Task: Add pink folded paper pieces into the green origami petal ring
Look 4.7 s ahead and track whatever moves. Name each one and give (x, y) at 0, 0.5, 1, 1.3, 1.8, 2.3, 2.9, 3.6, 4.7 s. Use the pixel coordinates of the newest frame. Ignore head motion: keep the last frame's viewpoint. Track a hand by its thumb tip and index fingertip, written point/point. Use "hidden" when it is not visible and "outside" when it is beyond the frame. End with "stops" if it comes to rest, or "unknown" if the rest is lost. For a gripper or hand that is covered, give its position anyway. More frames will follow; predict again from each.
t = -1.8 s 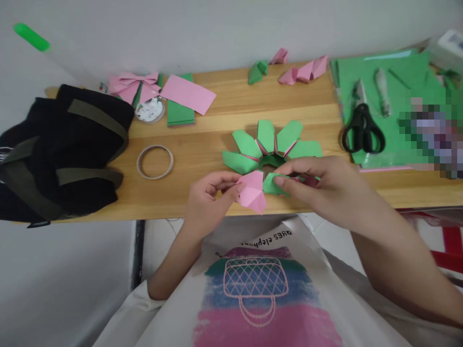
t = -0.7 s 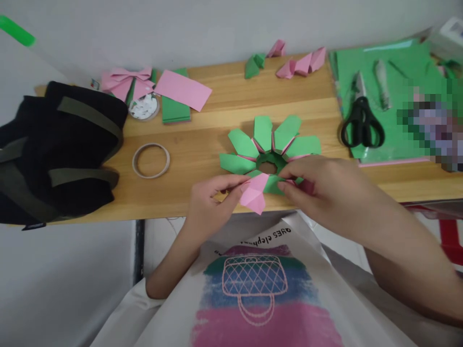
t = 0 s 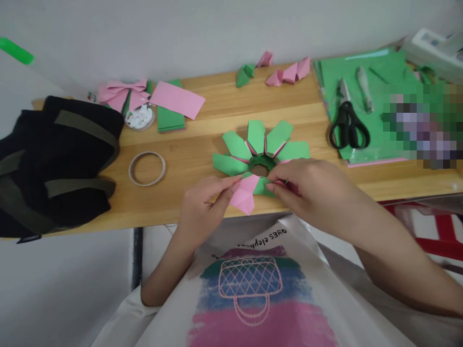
pink folded paper petal: (245, 194) (245, 194) (246, 195) (246, 196) (248, 195) (201, 184) (195, 187) stops
left hand: (237, 186)/(247, 180) (236, 188)/(250, 180) (239, 187)/(248, 180) (238, 188)/(248, 182) (239, 186)/(247, 181) (198, 179)/(198, 178) (255, 187)/(257, 181) (257, 187)/(257, 186) (256, 187)/(258, 193)
right hand: (272, 182)/(273, 192) (270, 183)/(270, 192) (268, 182)/(267, 192) (268, 183)/(267, 192) (268, 184)/(267, 191) (269, 184)/(266, 190) (266, 181)/(262, 191) stops

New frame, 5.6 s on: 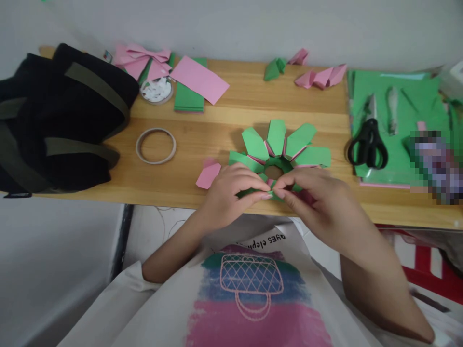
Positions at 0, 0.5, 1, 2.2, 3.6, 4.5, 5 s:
pink folded paper petal: (208, 174) (208, 174) (208, 174) (208, 173) (251, 194) stops
left hand: (272, 193)/(271, 194) (270, 188)/(270, 195) (268, 195)/(269, 196) (204, 165)/(197, 157) (244, 185)/(246, 180) (241, 187)/(248, 182) (239, 188)/(248, 182)
right hand: (281, 189)/(277, 197) (282, 189)/(276, 195) (281, 190)/(276, 196) (278, 191)/(274, 198) (291, 185)/(285, 190) stops

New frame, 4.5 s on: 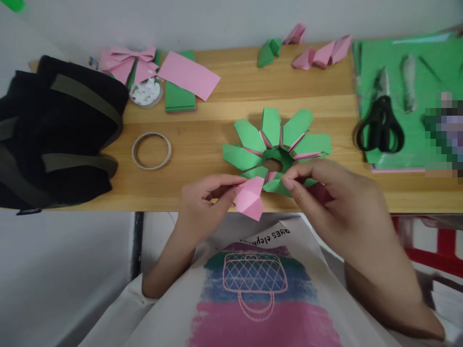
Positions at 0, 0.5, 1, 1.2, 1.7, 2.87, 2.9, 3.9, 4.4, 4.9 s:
pink folded paper petal: (250, 198) (249, 198) (248, 197) (248, 196) (248, 198) (256, 196) (255, 196) (259, 194) (260, 193) (263, 191)
left hand: (240, 187)/(246, 181) (238, 188)/(246, 182) (238, 187)/(245, 182) (238, 187)/(244, 182) (238, 189)/(246, 182) (243, 186)/(255, 180) (242, 186)/(255, 180) (245, 184)/(264, 180) (248, 184)/(271, 174) (250, 184)/(270, 178)
right hand: (290, 182)/(285, 186) (289, 181)/(285, 187) (289, 181)/(284, 186) (290, 182)/(285, 187) (288, 181)/(284, 186) (286, 192)/(287, 200) (287, 192)/(289, 201) (290, 188)/(303, 205) (288, 188)/(298, 204) (285, 187)/(284, 200)

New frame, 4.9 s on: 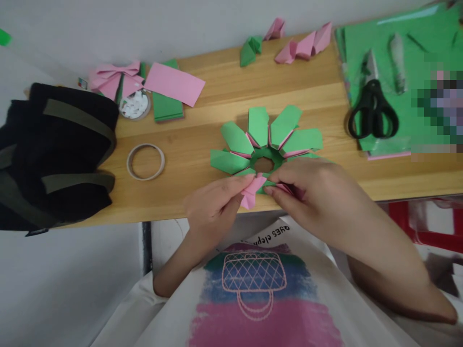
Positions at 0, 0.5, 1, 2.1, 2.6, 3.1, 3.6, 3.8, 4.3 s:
pink folded paper petal: (251, 192) (249, 193) (251, 193) (251, 193) (262, 191) (265, 201) (279, 197) (282, 194) (285, 192)
green origami petal ring: (265, 160) (266, 160) (266, 160) (267, 162) (274, 162) (278, 162) (281, 162) (279, 162) (282, 159)
left hand: (240, 186)/(258, 178) (238, 186)/(255, 179) (240, 186)/(258, 176) (256, 183)/(262, 184) (270, 182)/(271, 188) (268, 194)/(268, 198) (267, 195)/(266, 192) (270, 196)/(267, 200) (271, 195)/(265, 199)
right hand: (276, 185)/(276, 198) (275, 183)/(287, 198) (278, 183)/(288, 199) (279, 186)/(272, 185) (285, 205)/(294, 179) (290, 196)/(290, 190) (292, 193)/(284, 192) (296, 190)/(285, 187) (292, 188)/(282, 194)

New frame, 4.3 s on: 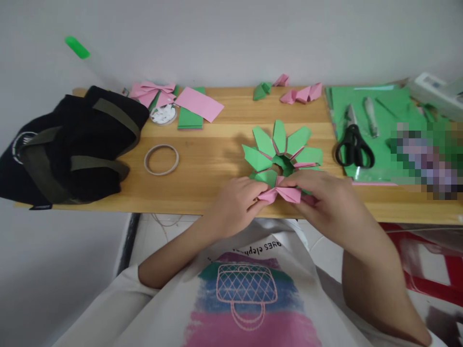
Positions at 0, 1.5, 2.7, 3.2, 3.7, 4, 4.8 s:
pink folded paper petal: (282, 195) (276, 209) (274, 210) (275, 210) (288, 207) (290, 209) (287, 204)
green origami petal ring: (281, 167) (276, 172) (275, 172) (273, 173) (279, 167) (280, 169) (285, 165)
left hand: (270, 197)/(264, 202) (268, 205)/(278, 200) (263, 204)/(272, 203) (264, 212)/(258, 197) (250, 205)/(260, 191) (262, 191)/(261, 195) (274, 186)/(276, 188)
right hand: (288, 191)/(279, 196) (281, 204)/(272, 203) (278, 210)/(270, 198) (287, 204)/(275, 202) (302, 202)/(288, 198) (300, 204)/(287, 201) (293, 174)/(295, 185)

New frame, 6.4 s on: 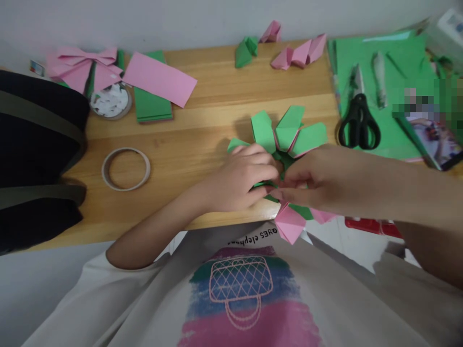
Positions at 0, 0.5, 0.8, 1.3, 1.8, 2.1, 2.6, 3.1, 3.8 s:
pink folded paper petal: (289, 222) (288, 220) (292, 208) (288, 216) (288, 216) (292, 197) (301, 189) (299, 187) (292, 189)
left hand: (272, 185)/(271, 191) (272, 185)/(268, 191) (272, 184)/(270, 190) (273, 184)/(268, 190) (273, 185)/(268, 190) (274, 184)/(269, 190) (278, 185)/(270, 188) (279, 191)/(278, 191) (270, 183)/(276, 183)
right hand: (274, 193)/(314, 200) (297, 219)/(277, 190) (303, 200)/(283, 178) (311, 209)/(304, 176) (314, 204)/(340, 171) (304, 190)/(337, 156) (308, 190)/(325, 166) (309, 189)/(300, 180) (308, 188)/(299, 182)

